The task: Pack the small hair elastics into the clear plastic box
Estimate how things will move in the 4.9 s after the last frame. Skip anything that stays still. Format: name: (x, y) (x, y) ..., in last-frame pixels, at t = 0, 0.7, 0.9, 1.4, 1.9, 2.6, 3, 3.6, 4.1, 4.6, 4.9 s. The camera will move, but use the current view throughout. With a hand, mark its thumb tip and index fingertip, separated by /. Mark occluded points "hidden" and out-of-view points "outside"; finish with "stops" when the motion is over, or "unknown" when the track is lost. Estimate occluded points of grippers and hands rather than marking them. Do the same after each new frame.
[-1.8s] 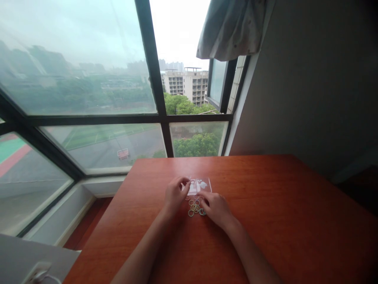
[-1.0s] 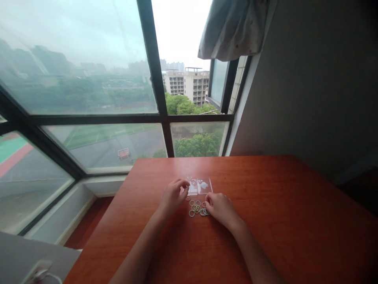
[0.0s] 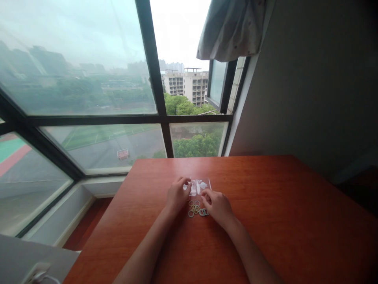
pink hair elastic: hidden (188, 197) (195, 197) (199, 196) (198, 193) (191, 179) hidden hidden hidden hidden hidden
light blue hair elastic: hidden hidden hidden hidden (206, 212) (206, 212) (206, 212) (202, 205) (198, 197) hidden hidden
light blue hair elastic: hidden hidden hidden hidden (202, 212) (202, 212) (202, 212) hidden hidden (197, 204) (197, 205)
left hand: (190, 184)/(191, 183) (184, 200)/(185, 205) (191, 203)/(192, 206) (196, 198)/(197, 200) (196, 195)/(197, 197) (190, 179)/(191, 180) (189, 188)/(192, 189) (192, 205)/(193, 206) (196, 199)/(196, 201) (183, 189)/(184, 191) (184, 189)/(185, 191)
right hand: (204, 197)/(202, 198) (204, 198)/(202, 198) (201, 197)/(200, 200) (201, 197)/(201, 201) (201, 194)/(201, 199) (203, 197)/(201, 199) (207, 204)/(203, 206) (204, 203)/(203, 205) (200, 198)/(201, 200) (200, 205)/(198, 205) (201, 204)/(199, 205)

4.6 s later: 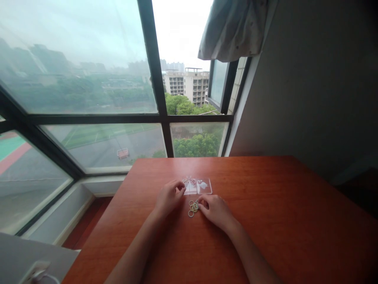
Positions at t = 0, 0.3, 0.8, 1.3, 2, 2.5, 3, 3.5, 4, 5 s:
light blue hair elastic: (197, 204) (198, 205) (198, 196) hidden hidden hidden hidden hidden hidden hidden
pale green hair elastic: hidden hidden (198, 206) (199, 205) (196, 193) (187, 187) hidden hidden hidden hidden
left hand: (184, 189)/(184, 191) (184, 189)/(185, 190) (197, 197)/(197, 199) (184, 188)/(185, 189) (193, 193)/(194, 195) (186, 190)/(187, 192) (182, 189)/(183, 191) (188, 192)/(189, 194) (193, 196)/(195, 198) (182, 189)/(183, 190)
right hand: (200, 205)/(198, 205) (201, 204)/(199, 205) (200, 197)/(199, 199) (201, 204)/(200, 205) (203, 198)/(202, 200) (204, 197)/(203, 199) (204, 205)/(203, 205) (205, 204)/(204, 206) (205, 204)/(205, 206) (199, 206)/(197, 207)

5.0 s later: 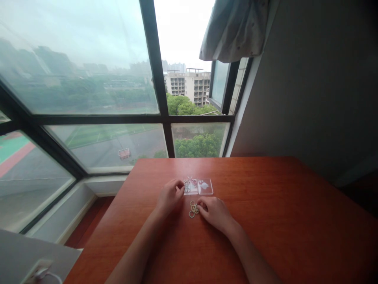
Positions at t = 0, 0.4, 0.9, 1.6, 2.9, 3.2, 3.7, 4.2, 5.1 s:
pale blue hair elastic: (197, 206) (198, 205) (198, 196) hidden hidden hidden hidden hidden hidden
cream hair elastic: (192, 215) (192, 215) (192, 215) (192, 215) (191, 213) (191, 216) (199, 196) hidden hidden
pale hair elastic: hidden hidden hidden hidden hidden hidden hidden (199, 205) (201, 198)
left hand: (183, 189)/(184, 190) (186, 189)/(188, 191) (195, 198)/(196, 200) (183, 188)/(185, 189) (183, 189)/(184, 190) (183, 189)/(184, 190) (196, 197)/(196, 199) (184, 189)/(186, 190) (193, 193)/(195, 191)
right hand: (199, 207)/(198, 207) (200, 206)/(199, 207) (202, 199)/(201, 200) (203, 204)/(203, 206) (193, 212)/(191, 212) (194, 214)/(193, 214) (201, 197)/(200, 198) (201, 204)/(199, 205) (203, 199)/(203, 201)

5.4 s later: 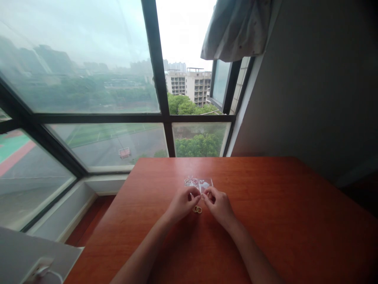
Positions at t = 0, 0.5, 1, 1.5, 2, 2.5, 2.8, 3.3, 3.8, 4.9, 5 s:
pale hair elastic: (201, 195) (191, 189) hidden hidden hidden hidden hidden hidden hidden hidden hidden
yellow hair elastic: (199, 210) (199, 210) (199, 209) (200, 197) (192, 189) hidden hidden hidden hidden hidden hidden
yellow hair elastic: hidden hidden hidden hidden (194, 203) (194, 203) (195, 205) (199, 194) (194, 188) hidden hidden
yellow hair elastic: (196, 209) (196, 209) (196, 209) (196, 209) (196, 209) (196, 209) (196, 209) (196, 209) (196, 209) (201, 196) (201, 195)
left hand: (201, 199)/(200, 200) (190, 191)/(191, 192) (189, 191)/(191, 192) (198, 197)/(199, 199) (190, 190)/(192, 192) (190, 191)/(192, 192) (190, 190)/(192, 192) (196, 195)/(198, 197) (192, 191)/(193, 193) (199, 198)/(199, 199) (197, 197)/(198, 198)
right hand: (204, 195)/(205, 198) (203, 200)/(202, 202) (202, 209)/(201, 210) (203, 199)/(202, 199) (201, 203)/(199, 202) (200, 204)/(197, 205) (198, 208)/(197, 208) (202, 198)/(202, 200) (201, 199)/(200, 200) (204, 196)/(203, 197) (203, 196)/(203, 197)

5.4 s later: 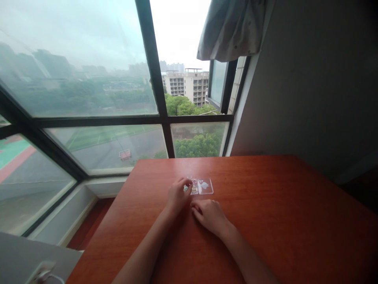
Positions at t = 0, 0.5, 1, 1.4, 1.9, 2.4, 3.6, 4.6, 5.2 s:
clear plastic hinged box: (198, 186) (198, 186) (198, 186) (198, 186) (198, 186) (198, 186) (199, 194) stops
pale pink hair elastic: hidden (199, 208) (199, 209) (198, 197) (193, 185) hidden hidden hidden hidden
left hand: (190, 186)/(192, 187) (187, 188)/(190, 188) (193, 196)/(196, 197) (196, 199)/(198, 201) (192, 186)/(192, 188) (190, 194)/(185, 177) (198, 209)/(198, 186) (197, 207)/(198, 187) (196, 191)/(196, 188)
right hand: (196, 208)/(195, 210) (202, 206)/(203, 208) (202, 206)/(202, 207) (203, 198)/(201, 199) (209, 194)/(207, 189) (211, 191)/(214, 184) (202, 205)/(195, 193) (202, 205)/(195, 195) (198, 205)/(201, 187)

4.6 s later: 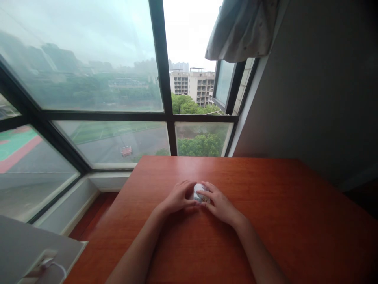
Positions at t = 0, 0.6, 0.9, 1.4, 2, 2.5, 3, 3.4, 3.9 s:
clear plastic hinged box: (201, 193) (202, 191) (221, 183) (227, 183) stops
left hand: (199, 205)/(200, 186) (198, 190)/(198, 187) (199, 190)/(199, 188) (196, 195)/(199, 192) (198, 197)/(202, 192) (198, 198)/(201, 199) stops
right hand: (203, 203)/(196, 193) (200, 203)/(203, 185) (218, 187)/(223, 176) (223, 185)/(226, 175) (205, 199)/(199, 192) (204, 201)/(198, 198) stops

